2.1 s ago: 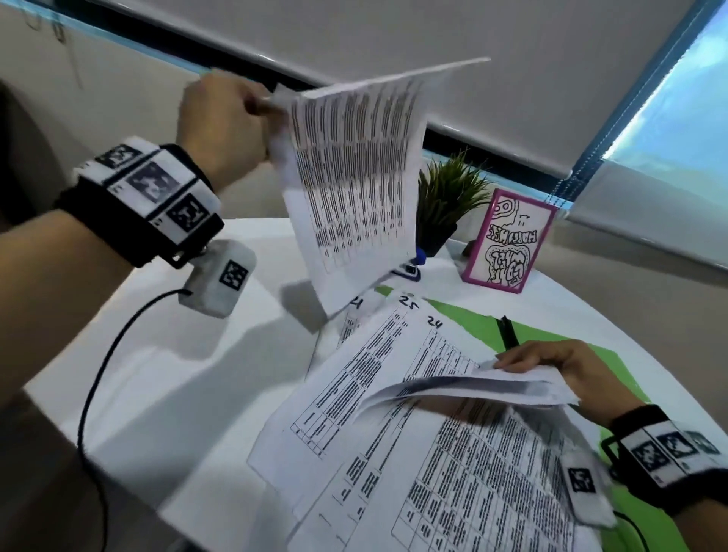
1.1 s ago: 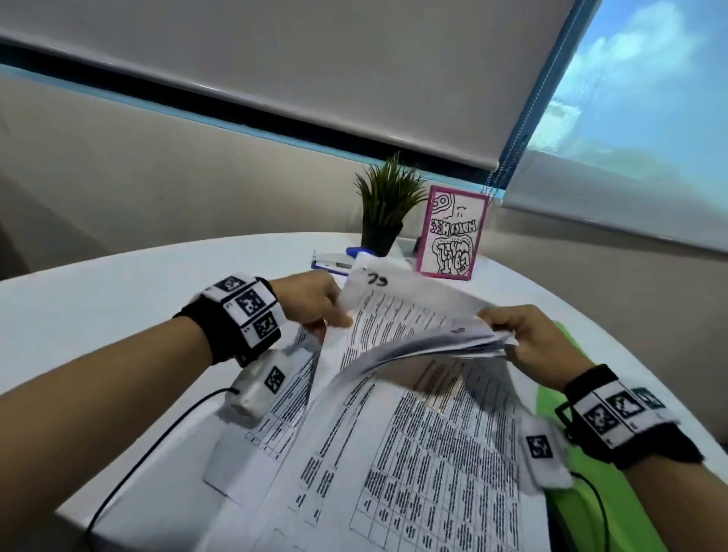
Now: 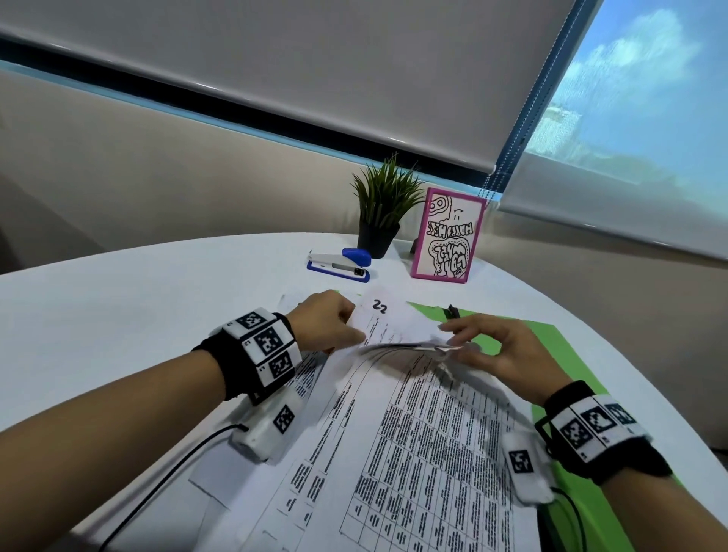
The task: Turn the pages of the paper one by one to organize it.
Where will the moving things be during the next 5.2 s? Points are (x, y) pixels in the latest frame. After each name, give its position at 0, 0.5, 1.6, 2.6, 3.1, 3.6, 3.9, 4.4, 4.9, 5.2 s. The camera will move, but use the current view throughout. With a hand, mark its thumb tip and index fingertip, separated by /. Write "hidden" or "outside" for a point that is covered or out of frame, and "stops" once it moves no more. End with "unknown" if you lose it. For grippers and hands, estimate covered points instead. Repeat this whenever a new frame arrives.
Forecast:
stack of printed pages: (409, 450) (402, 451) (409, 445) (408, 448) (414, 449) (408, 450) (403, 462) (418, 469) (406, 442) (404, 446)
printed sheet numbered 21: hidden (280, 344) (295, 326) (276, 87) (272, 114) (387, 94) (392, 204) (375, 325) (412, 327) hidden
printed sheet numbered 25: (245, 461) (245, 461) (286, 392) (314, 165) (370, 296) (396, 282) stops
left hand: (363, 335)/(349, 336) (306, 310)/(293, 292) (326, 266)/(302, 284) (226, 41)/(236, 81) (174, 26)/(193, 63) outside (298, 118)/(305, 140) (347, 276)/(340, 282) (389, 337)/(372, 341) (362, 295)/(327, 340)
right hand: (456, 358)/(451, 346) (448, 370)/(439, 357) (448, 367)/(441, 362) (454, 366)/(438, 366) (453, 362)/(443, 364) (445, 363)/(426, 342) (476, 363)/(455, 360) (496, 366)/(472, 360) (463, 340)/(462, 340) (475, 343)/(469, 342)

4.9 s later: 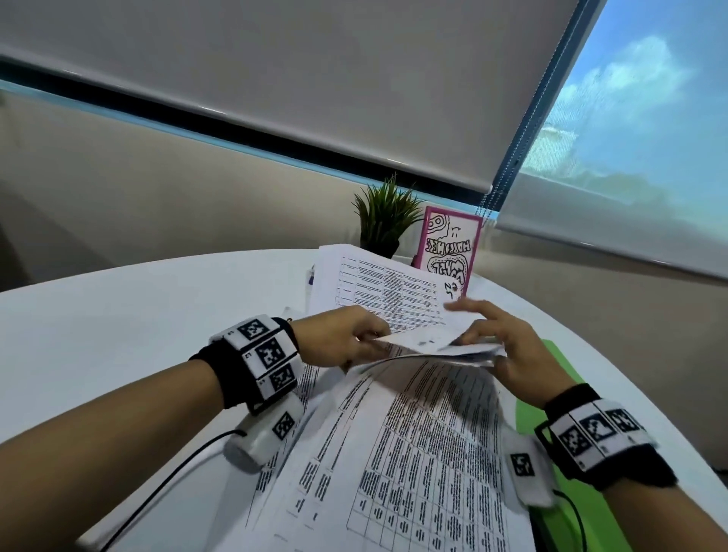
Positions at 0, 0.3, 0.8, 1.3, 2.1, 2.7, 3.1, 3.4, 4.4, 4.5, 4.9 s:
stack of printed pages: (404, 455) (402, 458) (406, 461) (409, 448) (409, 431) (414, 426) (409, 454) (430, 437) (427, 459) (428, 457) (422, 452)
printed sheet numbered 25: (387, 296) (387, 296) (387, 296) (387, 296) (397, 298) (391, 309) (370, 340) (347, 371) hidden hidden hidden
printed sheet numbered 3: (262, 484) (262, 484) (262, 484) (262, 484) (262, 484) (262, 484) (262, 484) (262, 484) (289, 434) stops
left hand: (388, 351)/(371, 355) (362, 310)/(327, 353) (367, 371)/(349, 360) (373, 365)/(394, 364) (387, 305)/(367, 312) (353, 328)/(362, 320) (358, 362)/(330, 363) (310, 429)/(314, 425) (294, 330)/(291, 310) (293, 325)/(293, 312) (330, 293)/(321, 293)
right hand: (459, 354)/(459, 355) (472, 357)/(464, 356) (459, 367)/(462, 363) (455, 362)/(470, 333) (462, 355)/(463, 320) (471, 346)/(464, 336) (492, 351)/(482, 337) (480, 345)/(469, 325) (436, 347)/(434, 341) (433, 340)/(436, 341) (418, 335)/(422, 335)

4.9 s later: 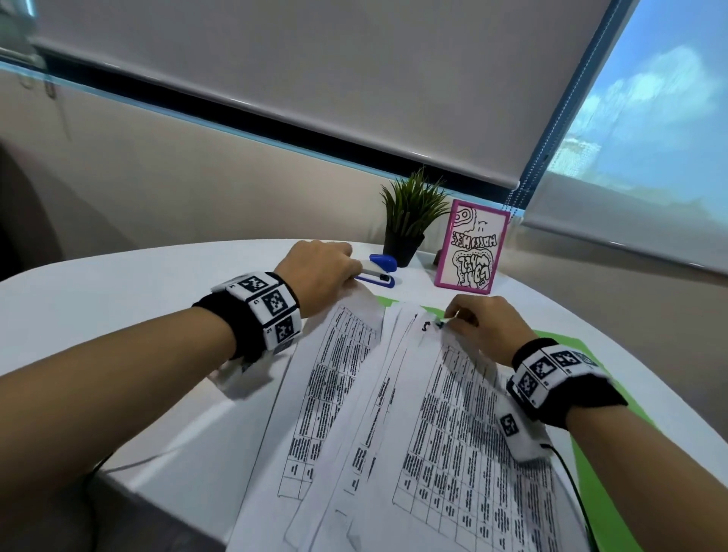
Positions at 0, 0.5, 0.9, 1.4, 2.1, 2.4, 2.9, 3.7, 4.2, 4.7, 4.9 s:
stack of printed pages: (449, 438) (444, 436) (430, 440) (437, 438) (483, 407) (529, 366) (469, 443) (446, 455) (452, 461) (460, 425) (470, 390)
printed sheet numbered 3: (318, 404) (318, 399) (303, 370) (350, 119) (431, 293) (502, 256) (448, 353) hidden hidden hidden hidden
printed sheet numbered 4: hidden hidden hidden (343, 348) (343, 348) (343, 348) (316, 392) (318, 390) (294, 233) (436, 250) (407, 304)
left hand: (362, 273)/(352, 273) (370, 283)/(350, 293) (291, 312)/(281, 307) (278, 101)/(289, 95) (455, 265)/(449, 282) (511, 276)/(488, 298) (315, 298)/(314, 282) (334, 348)/(319, 349) (257, 161)/(267, 168) (400, 210)/(419, 214) (469, 237)/(435, 264)
right hand: (446, 321)/(450, 321) (444, 320)/(442, 323) (456, 360)/(455, 355) (464, 338)/(463, 334) (555, 224)/(550, 212) (574, 175)/(594, 119) (491, 345)/(505, 352) (448, 384)/(463, 381) (448, 378)/(471, 379) (535, 284)/(548, 280) (583, 237)/(597, 232)

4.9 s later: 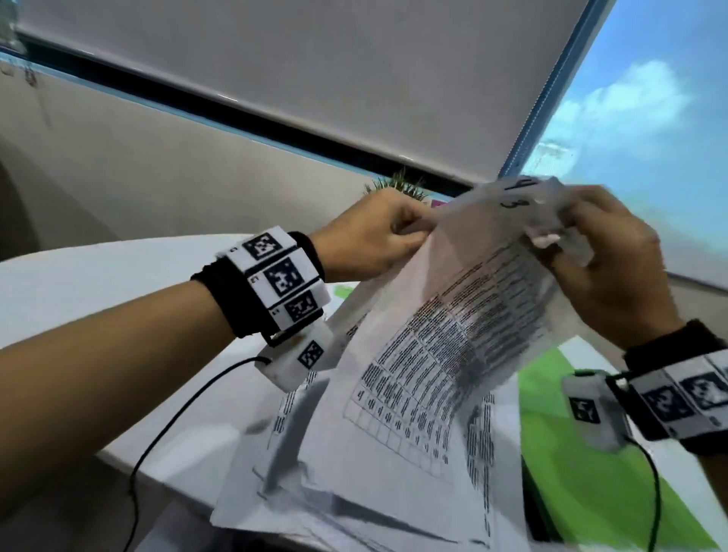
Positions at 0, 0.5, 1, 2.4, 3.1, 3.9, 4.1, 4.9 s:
stack of printed pages: (438, 370) (504, 380) (432, 439) (424, 430) (420, 420) (418, 419) (416, 423) (424, 418)
left hand: (438, 233)/(409, 257) (454, 260)/(447, 289) (397, 323)/(393, 320) (383, 297)/(391, 293) (432, 288)/(416, 293) (378, 285)/(371, 292) (380, 295)/(372, 300) (429, 281)/(410, 323)
right hand: (536, 235)/(548, 231) (550, 261)/(553, 260) (461, 350)/(460, 341) (452, 334)/(456, 331) (445, 333)/(439, 327) (457, 337)/(460, 319) (459, 340)/(466, 334) (460, 335)/(474, 329)

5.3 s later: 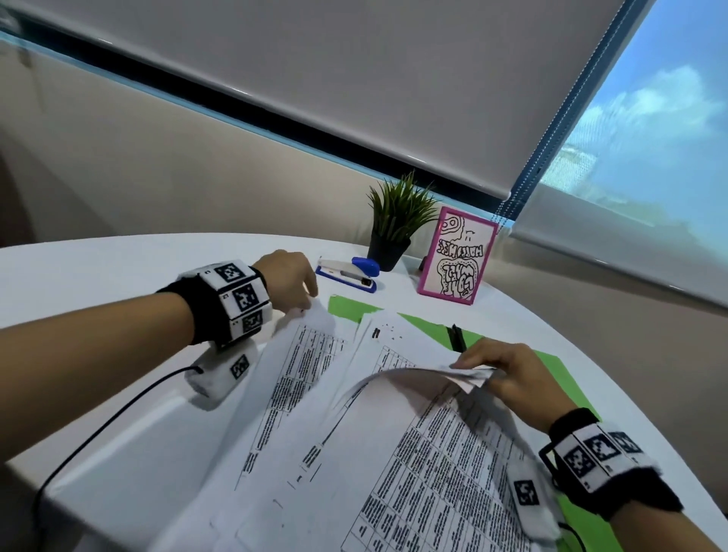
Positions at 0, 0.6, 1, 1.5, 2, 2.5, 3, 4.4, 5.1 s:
stack of printed pages: (409, 461) (410, 461) (414, 470) (407, 474) (411, 493) (413, 481) (404, 464) (401, 473) (404, 485)
printed sheet numbered 9: (284, 393) (285, 396) (281, 403) (273, 289) (396, 267) (400, 347) hidden hidden hidden
printed sheet numbered 10: hidden hidden hidden (201, 415) (201, 415) (201, 415) (267, 350) (283, 310) (420, 273)
left hand: (305, 304)/(311, 298) (339, 279)/(331, 281) (297, 368)/(295, 361) (259, 206)/(258, 211) (352, 229)/(346, 233) (358, 373)/(346, 381) (271, 266)/(255, 257) (256, 311)/(235, 305) (382, 303)/(358, 314)
right hand: (463, 379)/(457, 374) (463, 386)/(474, 383) (459, 391)/(456, 375) (462, 395)/(461, 401) (483, 388)/(475, 384) (471, 377)/(477, 367) (465, 374)/(459, 364) (474, 382)/(456, 372) (492, 383)/(482, 378)

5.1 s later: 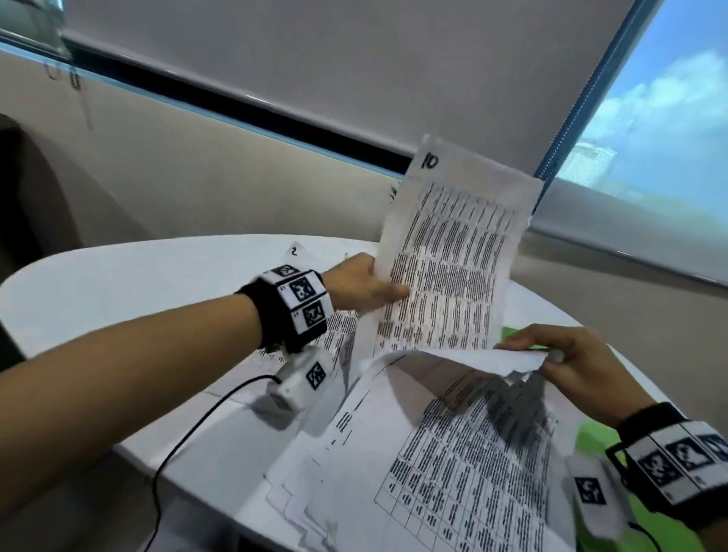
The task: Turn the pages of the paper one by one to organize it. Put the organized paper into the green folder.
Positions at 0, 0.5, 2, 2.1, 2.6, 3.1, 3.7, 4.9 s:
stack of printed pages: (438, 455) (450, 431) (443, 426) (443, 427) (456, 447) (485, 508) (449, 447) (441, 191)
printed sheet numbered 10: (446, 262) (438, 293) hidden hidden hidden hidden hidden hidden
printed sheet numbered 2: (313, 341) (313, 341) (308, 338) (311, 332) (393, 167) (461, 313) (443, 337) hidden
left hand: (411, 291)/(389, 302) (365, 364)/(365, 372) (295, 298)/(271, 290) (301, 289)/(279, 286) (336, 110)/(336, 113) (427, 256)/(421, 269) (408, 345)/(395, 344) (381, 169)/(341, 130)
right hand: (518, 361)/(508, 357) (501, 337)/(494, 327) (476, 338)/(481, 339) (474, 343)/(479, 335) (523, 359)/(507, 355) (593, 395)/(581, 385) (489, 336)/(505, 311) (512, 202)/(518, 188)

